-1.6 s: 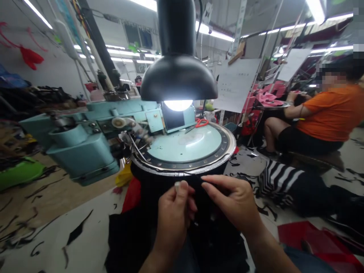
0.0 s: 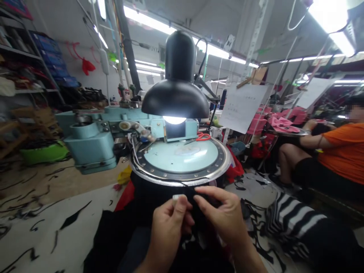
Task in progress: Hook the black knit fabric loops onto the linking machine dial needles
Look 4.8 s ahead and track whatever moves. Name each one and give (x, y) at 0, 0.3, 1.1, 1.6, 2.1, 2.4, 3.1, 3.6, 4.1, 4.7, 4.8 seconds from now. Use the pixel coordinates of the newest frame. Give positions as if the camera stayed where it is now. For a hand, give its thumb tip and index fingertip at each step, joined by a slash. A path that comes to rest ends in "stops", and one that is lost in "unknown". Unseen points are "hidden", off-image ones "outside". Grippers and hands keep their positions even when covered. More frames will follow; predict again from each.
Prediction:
black knit fabric: (192, 216) (195, 215) (188, 215) (193, 216) (199, 213) (204, 212) (208, 210) (207, 207) (208, 203) (212, 197) (214, 196)
white pronged transfer tool: (176, 199) (181, 197) (181, 164) (189, 162) (197, 162) (199, 162) (199, 164) (205, 162) (209, 161) (215, 157) (217, 155)
left hand: (185, 195)/(190, 209) (189, 193)/(194, 206) (192, 178)/(184, 177) (198, 181)/(191, 178) (207, 182)/(195, 177) (211, 180)/(198, 174) (213, 182)/(198, 171) (210, 173)/(201, 171) (222, 179)/(204, 167) (222, 165)/(211, 164) (221, 164)/(212, 163)
right hand: (201, 199)/(200, 194) (203, 187)/(202, 191) (216, 205)/(214, 202) (215, 185)/(213, 184) (230, 196)/(223, 197) (226, 181)/(224, 178) (229, 188)/(226, 185) (231, 174)/(228, 171) (231, 184)/(225, 181) (233, 168)/(231, 167) (232, 167)/(230, 166)

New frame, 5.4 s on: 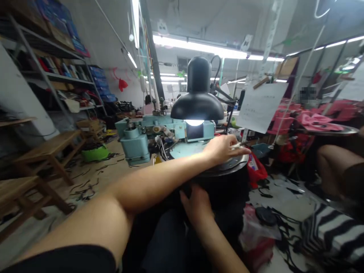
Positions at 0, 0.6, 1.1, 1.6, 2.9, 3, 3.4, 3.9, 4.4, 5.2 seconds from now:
black knit fabric: (210, 197) (177, 201) (174, 196) (179, 197) (188, 199) (186, 199) (191, 197) (202, 194) (214, 194) (219, 192)
white pronged transfer tool: (235, 146) (168, 181) (171, 180) (176, 182) (182, 183) (180, 186) (186, 180) (208, 190) (200, 164) (219, 159)
left hand: (248, 151)/(234, 152) (170, 178)/(174, 185) (172, 175)/(178, 184) (177, 179)/(182, 190) (183, 181)/(189, 191) (182, 181)/(189, 192) (189, 181)/(193, 194) (216, 183)/(218, 196) (214, 182)/(210, 176) (225, 172)/(218, 170)
right hand: (189, 199)/(188, 192) (189, 194)/(183, 184) (184, 178)/(182, 182) (188, 180)/(187, 181) (197, 189)/(194, 181) (195, 183)/(192, 183) (203, 179)/(203, 185) (225, 177)/(224, 180) (231, 189)/(227, 186) (235, 177)/(236, 177)

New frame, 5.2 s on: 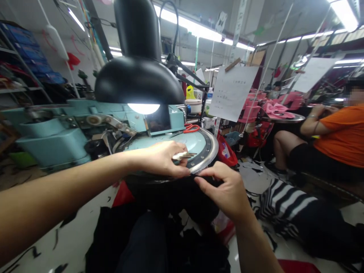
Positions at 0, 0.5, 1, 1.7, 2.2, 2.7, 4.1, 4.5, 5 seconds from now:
black knit fabric: (179, 199) (183, 196) (179, 196) (178, 198) (176, 198) (174, 199) (172, 195) (172, 195) (169, 206)
white pronged transfer tool: (180, 156) (186, 153) (190, 155) (194, 153) (193, 153) (193, 154) (199, 154) (94, 205) (116, 187)
left hand: (188, 172)/(180, 170) (188, 166)/(186, 165) (193, 166)/(188, 164) (200, 164)/(192, 162) (202, 165)/(191, 163) (198, 164)/(192, 165) (200, 157)/(193, 158) (97, 202)/(107, 213) (108, 186)/(126, 197)
right hand: (199, 177)/(200, 176) (216, 170)/(218, 172) (208, 167)/(209, 167) (212, 167)/(211, 165) (214, 167)/(212, 167) (211, 166)/(210, 164) (157, 208)/(155, 196) (154, 227)/(155, 220) (121, 210)/(119, 201)

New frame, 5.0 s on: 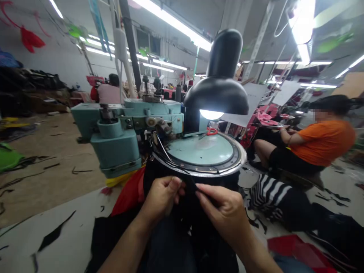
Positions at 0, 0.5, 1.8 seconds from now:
black knit fabric: (191, 203) (194, 211) (198, 215)
white pronged transfer tool: (178, 180) (179, 178) (193, 187)
left hand: (179, 179)/(183, 190) (183, 177)/(184, 193) (197, 181)/(200, 199)
right hand: (202, 196)/(196, 189) (205, 181)/(201, 185) (216, 185)/(214, 184)

